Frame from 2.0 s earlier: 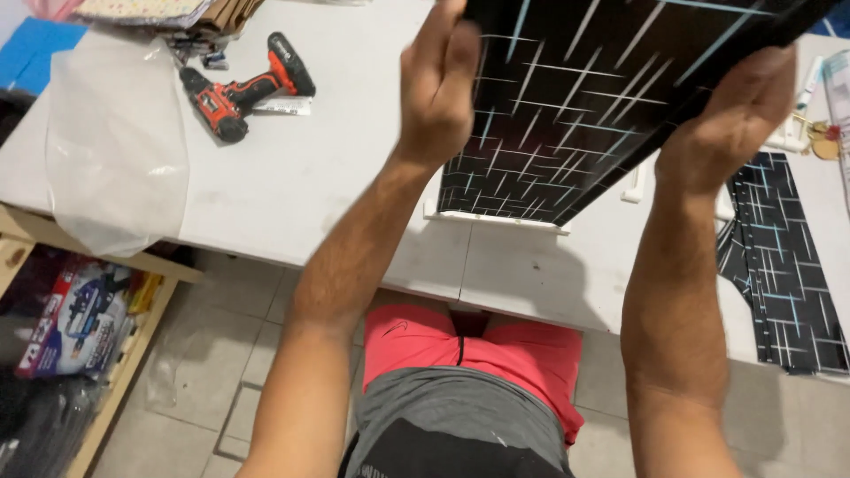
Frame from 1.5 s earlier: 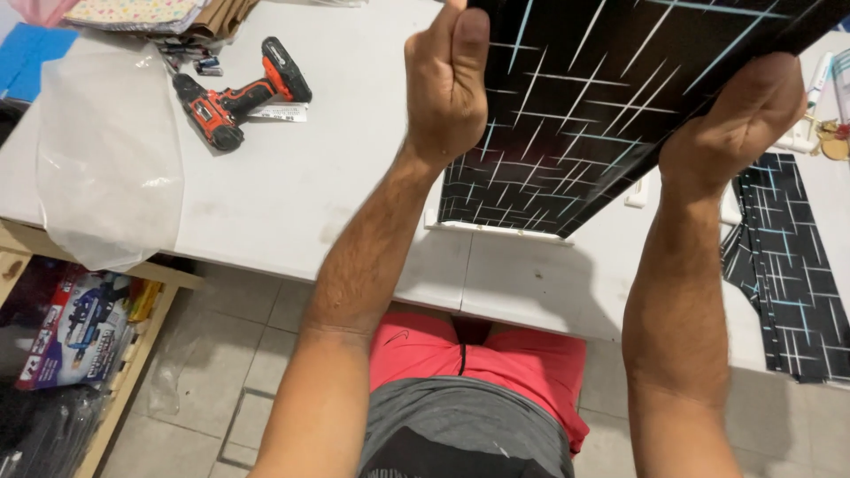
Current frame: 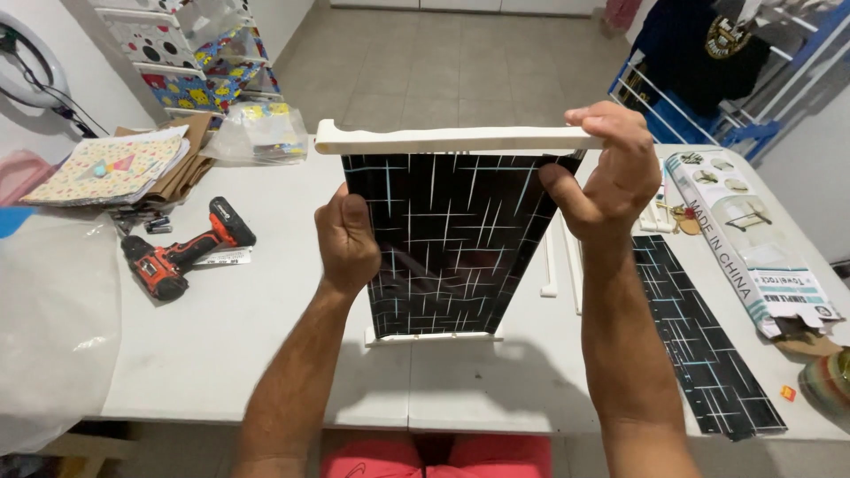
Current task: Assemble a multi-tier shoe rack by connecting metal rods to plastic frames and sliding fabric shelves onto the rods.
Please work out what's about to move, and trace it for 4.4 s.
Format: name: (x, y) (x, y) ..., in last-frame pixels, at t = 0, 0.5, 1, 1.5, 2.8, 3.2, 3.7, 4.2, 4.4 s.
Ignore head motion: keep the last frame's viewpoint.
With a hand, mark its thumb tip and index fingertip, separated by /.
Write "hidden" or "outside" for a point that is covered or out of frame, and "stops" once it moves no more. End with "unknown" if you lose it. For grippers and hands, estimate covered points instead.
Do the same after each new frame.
assembled black fabric shelf with white ends: (449, 239) (446, 238) (457, 220) (456, 218) (452, 248) (462, 268) (470, 245) stops
left hand: (348, 196)/(367, 227) (346, 198)/(370, 224) (368, 178)/(371, 203) (372, 156)/(381, 171) (376, 242)/(388, 248) (388, 328)/(389, 327) (404, 340)/(389, 345) stops
right hand: (537, 165)/(585, 126) (535, 162)/(577, 135) (544, 176)/(580, 142) (545, 149)/(571, 114) (557, 222)/(555, 203) (521, 300)/(527, 312) (503, 325)/(512, 333) stops

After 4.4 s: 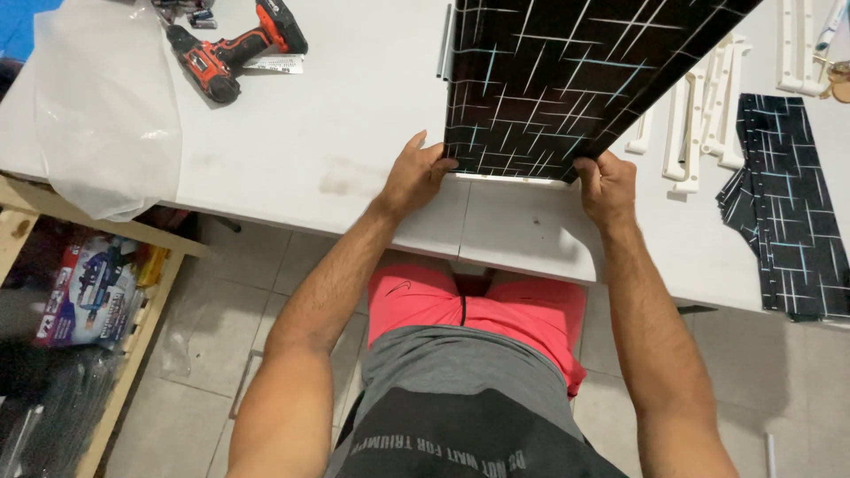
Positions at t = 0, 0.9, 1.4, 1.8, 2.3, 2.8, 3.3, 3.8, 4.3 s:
assembled black fabric shelf with white ends: (555, 60) (418, 81) (383, 52) (364, 24) (361, 16) stops
white plastic side bracket: (695, 130) (695, 130) (695, 130) (695, 130) (695, 130) (695, 130) (698, 115) (570, 158) (607, 194)
left hand: (457, 164)/(444, 171) (375, 189)/(382, 188) (293, 109)/(306, 107) (293, 77)/(285, 62) (355, 95)/(343, 89) (512, 127)/(510, 115) (509, 119)/(509, 114) (508, 115)/(509, 110) (484, 118)/(490, 111)
right hand: (574, 157)/(578, 174) (611, 161)/(609, 146) (594, 157)/(593, 149) (588, 151)/(589, 145) (573, 162)/(578, 156) (567, 171)/(570, 175) (694, 160)/(713, 164) (634, 179)/(632, 177) (652, 207)/(655, 193)

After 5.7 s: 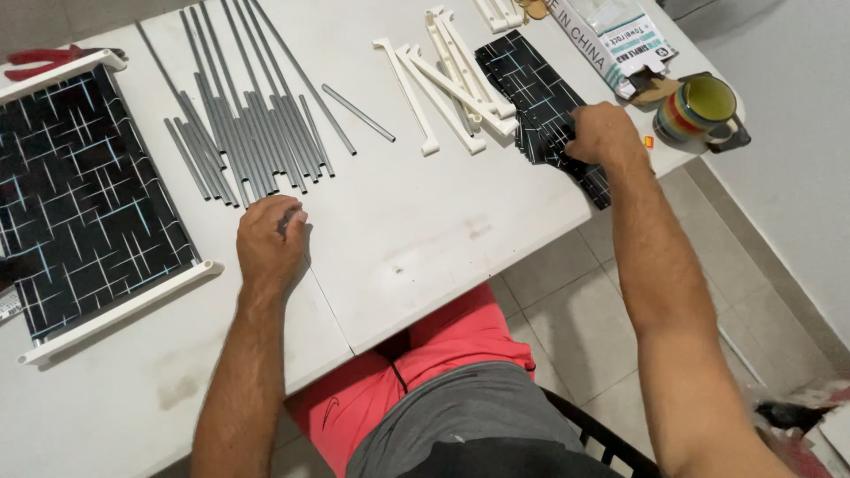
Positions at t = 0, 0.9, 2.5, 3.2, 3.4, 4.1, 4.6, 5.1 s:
black patterned fabric sheet with grey underside: (547, 106) (542, 130) (449, 165) (289, 324) (261, 333) (260, 324) (239, 352) (238, 364)
long grey metal rod: (305, 74) (305, 74) (305, 74) (305, 74) (282, 117) (441, 103) (417, 135) (455, 233)
left hand: (300, 214)/(299, 209) (298, 226)/(299, 217) (286, 241)/(221, 214) (184, 383)/(128, 369) (230, 349)/(185, 332) (380, 238)/(358, 220) (340, 270)/(361, 268) (312, 269)/(302, 266)
right hand: (565, 150)/(575, 134) (558, 161)/(575, 139) (549, 104)/(545, 93) (312, 157)/(326, 151) (326, 153)/(331, 129) (452, 123)/(448, 141) (493, 175)/(480, 174) (479, 234)/(467, 227)

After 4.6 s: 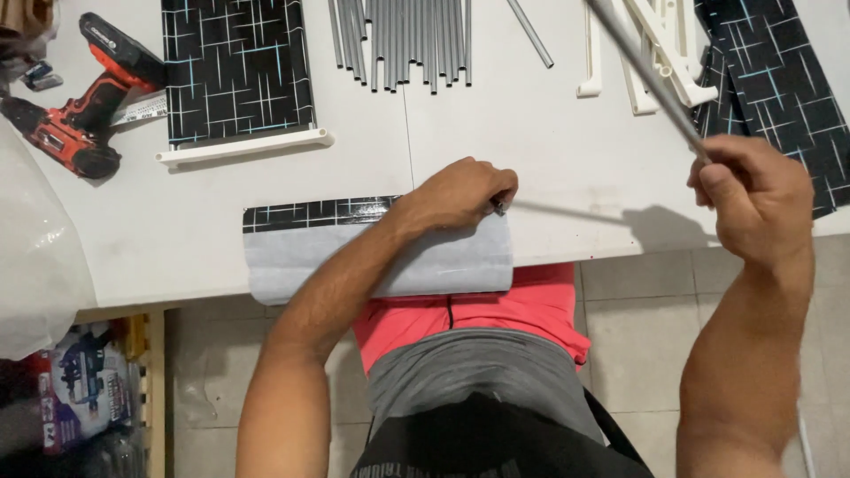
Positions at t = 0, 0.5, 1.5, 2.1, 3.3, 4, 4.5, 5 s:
black patterned fabric sheet with grey underside: (379, 250) (365, 258) (386, 260) (380, 265) stops
long grey metal rod: (651, 80) (624, 212) (625, 231) (634, 228) (636, 226) (640, 220) (652, 212) (667, 197)
left hand: (472, 200)/(495, 207) (444, 188)/(436, 182) (468, 220)/(470, 215) (470, 227)/(469, 226) (472, 231)/(469, 233) (473, 232)/(472, 235) (482, 228)/(477, 231) (498, 212)/(475, 216)
right hand: (709, 162)/(691, 155) (637, 221)/(625, 207) (632, 235)/(631, 231) (634, 230)/(635, 228) (635, 227)/(636, 225) (637, 220)/(641, 219) (656, 215)/(664, 201) (675, 206)/(694, 194)

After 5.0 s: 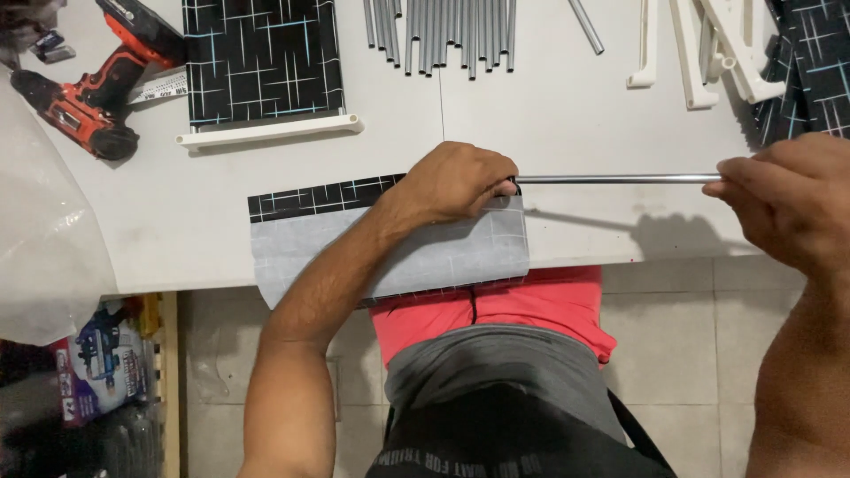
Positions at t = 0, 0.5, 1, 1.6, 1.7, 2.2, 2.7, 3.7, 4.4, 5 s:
black patterned fabric sheet with grey underside: (389, 239) (380, 239) (385, 238) (392, 240) (398, 241) (421, 248) (422, 251) (397, 198) stops
long grey metal rod: (691, 178) (683, 188) (682, 193) (692, 186) (692, 183) (727, 189) (694, 180) (586, 158) (387, 143) (372, 132)
left hand: (514, 187)/(489, 190) (506, 183)/(499, 186) (509, 179)/(528, 157) (515, 181)/(545, 154) (524, 181)/(533, 146) (532, 181)/(497, 183) (518, 173)/(496, 178) (554, 157)/(543, 151) (540, 148)/(533, 133) (534, 112)/(522, 113)
right hand: (703, 187)/(724, 175) (690, 188)/(695, 179) (688, 199)/(688, 182) (681, 183)/(692, 178) (688, 175)/(694, 176) (705, 171)/(718, 183) (696, 176)/(693, 168) (695, 131)/(684, 120) (567, 95)/(548, 85) (505, 0)/(510, 12)

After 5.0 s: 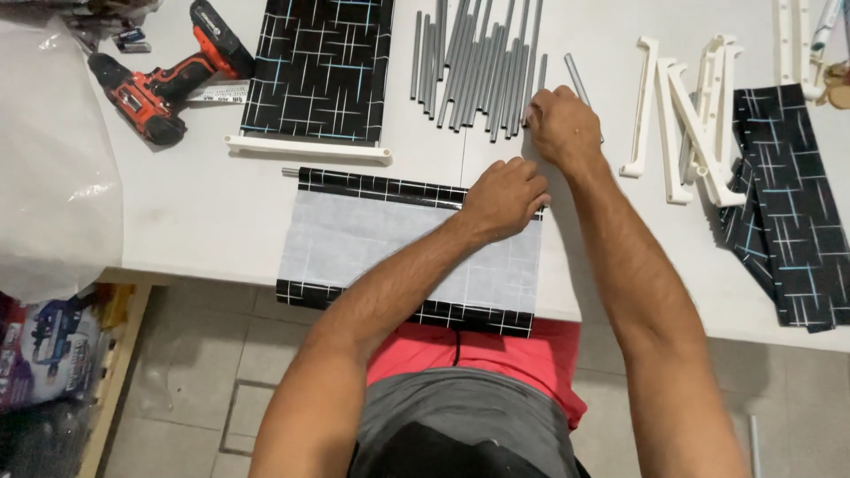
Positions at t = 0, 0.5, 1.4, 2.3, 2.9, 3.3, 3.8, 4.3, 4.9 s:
black patterned fabric sheet with grey underside: (414, 251) (412, 257) (403, 253) (416, 249) (416, 254) (429, 264) stops
long grey metal rod: (418, 187) (414, 192) (438, 222) (492, 245) stops
long grey metal rod: (530, 56) (545, 32) (722, 250) (618, 394) (614, 390) (598, 381) (595, 384) stops
left hand: (548, 198)/(536, 196) (545, 204)/(537, 199) (521, 255)/(512, 249) (505, 325)/(500, 297) (506, 325)/(508, 295) (496, 303)/(507, 294) (500, 303)/(505, 289) (490, 298)/(502, 286) (495, 300)/(501, 283)
right hand: (536, 106)/(537, 114) (537, 99)/(550, 116) (731, 306)/(692, 297) (628, 408)/(626, 404) (623, 403)/(621, 397) (614, 399)/(609, 392) (609, 403)/(604, 390) stops

